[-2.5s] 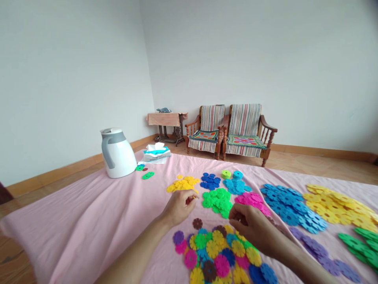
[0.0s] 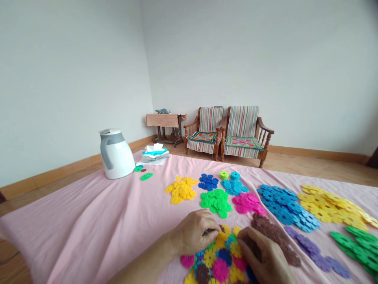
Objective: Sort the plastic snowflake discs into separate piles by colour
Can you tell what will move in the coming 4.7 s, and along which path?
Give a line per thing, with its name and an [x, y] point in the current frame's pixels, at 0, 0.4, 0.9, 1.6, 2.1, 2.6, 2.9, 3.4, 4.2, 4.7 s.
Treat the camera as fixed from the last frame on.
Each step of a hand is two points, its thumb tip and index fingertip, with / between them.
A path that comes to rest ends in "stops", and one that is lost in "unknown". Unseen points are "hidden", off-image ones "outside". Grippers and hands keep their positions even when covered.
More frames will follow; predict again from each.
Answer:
yellow snowflake disc: [217, 235] [183, 189] hidden hidden hidden hidden hidden hidden hidden hidden
yellow snowflake disc: [210, 257] [210, 257] [210, 257] [210, 257] [210, 257] [210, 257] [206, 255] [203, 245] [177, 192] hidden
left hand: [219, 235]/[225, 240] [185, 192]/[187, 195] [199, 206]/[198, 208] [199, 236]/[204, 234] [216, 257]/[219, 241] [209, 264]/[218, 252] [211, 281]/[217, 263] [206, 260]/[202, 246] [182, 189]/[183, 191] [192, 197]/[193, 202]

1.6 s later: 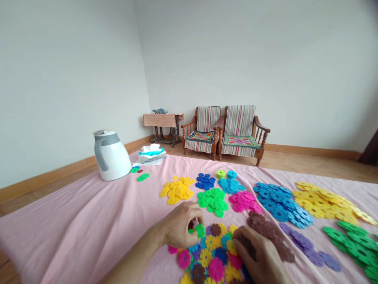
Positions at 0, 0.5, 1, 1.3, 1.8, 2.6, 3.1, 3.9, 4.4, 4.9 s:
yellow snowflake disc: [206, 256] [206, 256] [206, 256] [202, 255] [198, 245] [173, 192] hidden hidden hidden hidden
yellow snowflake disc: hidden hidden hidden hidden hidden [185, 278] [185, 278] [190, 266] [183, 199] hidden
brown snowflake disc: [198, 273] [198, 273] [198, 273] [198, 273] [198, 273] hidden hidden [207, 277] stops
left hand: [195, 236]/[201, 234] [212, 257]/[215, 240] [205, 264]/[214, 251] [207, 280]/[213, 262] [202, 259]/[198, 245] [178, 189]/[180, 192] [188, 197]/[189, 202] outside/[193, 259] [184, 203]/[181, 202] [193, 240]/[192, 234]

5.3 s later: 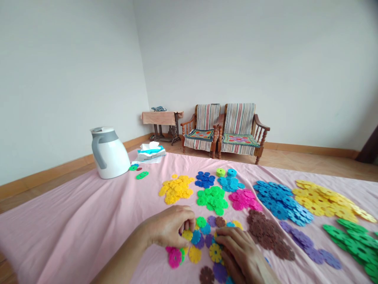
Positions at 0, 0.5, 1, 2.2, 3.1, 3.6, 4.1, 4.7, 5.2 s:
yellow snowflake disc: [187, 235] [176, 192] hidden hidden hidden hidden hidden hidden hidden
yellow snowflake disc: [195, 225] [195, 225] [195, 224] [169, 182] hidden hidden hidden hidden hidden
pink snowflake disc: [175, 257] [175, 257] [175, 257] [175, 257] [175, 257] [175, 257] [175, 257] [175, 257] [174, 268]
green snowflake disc: [182, 255] [182, 255] [182, 255] [182, 255] [182, 255] [182, 255] [182, 255] [182, 255] [181, 268]
left hand: [187, 247]/[192, 235] [177, 198]/[180, 199] [191, 230]/[199, 226] [172, 184]/[172, 179] [193, 268]/[198, 251] [188, 218]/[188, 217] [188, 226]/[187, 223] [189, 235]/[192, 227] [185, 263]/[182, 244]

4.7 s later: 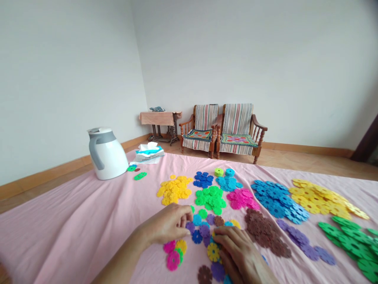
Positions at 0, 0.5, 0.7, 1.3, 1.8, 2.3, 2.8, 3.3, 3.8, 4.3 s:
yellow snowflake disc: [181, 246] [181, 246] [183, 246] [164, 186] hidden hidden hidden hidden hidden hidden
yellow snowflake disc: [213, 252] [213, 252] [213, 252] [213, 252] [213, 252] [214, 252] [206, 230] [199, 212] [174, 201] hidden
pink snowflake disc: [173, 260] [172, 268] [175, 274] stops
green snowflake disc: [180, 256] [179, 268] stops
left hand: [187, 235]/[190, 227] [183, 263]/[180, 244] [182, 256]/[182, 247] [166, 188]/[167, 182] [208, 232]/[208, 230] [218, 267]/[222, 258] [218, 247]/[213, 249] [197, 205]/[194, 214] [177, 188]/[176, 188] [189, 198]/[190, 203]
right hand: [223, 250]/[213, 242] [223, 251]/[213, 243] [223, 250]/[213, 243] [223, 250]/[213, 241] [224, 250]/[213, 242] [232, 237]/[223, 240] [229, 239]/[221, 242] [230, 239]/[222, 244] [230, 241]/[222, 247] [250, 234]/[243, 231]

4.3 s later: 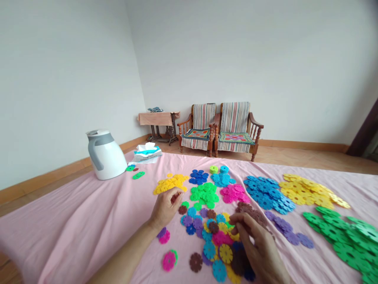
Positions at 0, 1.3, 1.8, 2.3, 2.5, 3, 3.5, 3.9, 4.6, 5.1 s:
brown snowflake disc: [213, 227] [213, 227] [224, 241] [248, 212] hidden hidden hidden hidden hidden hidden
brown snowflake disc: hidden [241, 269] [241, 269] [241, 269] [241, 269] [237, 265] [233, 259] [245, 223] hidden hidden
brown snowflake disc: hidden hidden hidden [244, 259] [244, 259] [244, 259] [244, 259] [244, 259] [245, 250] hidden
left hand: [183, 194]/[184, 198] [205, 233]/[206, 225] [202, 218]/[203, 221] [198, 212]/[198, 219] [198, 212]/[198, 219] [198, 213]/[198, 220] stops
right hand: [237, 224]/[231, 222] [232, 236]/[228, 234] [222, 245]/[221, 242] [251, 213]/[247, 216] [253, 212]/[250, 214] [259, 276]/[241, 259] [241, 268]/[229, 263] [250, 224]/[247, 226] [252, 256]/[247, 256] [260, 262]/[244, 245]

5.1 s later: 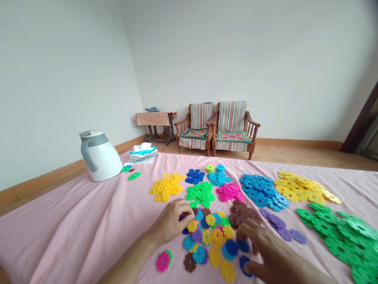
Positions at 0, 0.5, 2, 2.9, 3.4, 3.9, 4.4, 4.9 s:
dark blue snowflake disc: hidden hidden hidden hidden [191, 219] [207, 220] [191, 175] hidden
left hand: [194, 214]/[193, 222] [193, 213]/[194, 220] [194, 214]/[193, 222] [192, 212]/[193, 220] [200, 219]/[201, 221] [203, 219]/[202, 224] [190, 176]/[190, 179] [199, 191]/[201, 194]
right hand: [254, 260]/[238, 243] [231, 240]/[218, 233] [236, 243]/[228, 247] [233, 259]/[224, 252] [223, 246]/[218, 237] [218, 235]/[217, 235] [213, 235]/[216, 241] [229, 221]/[228, 236]

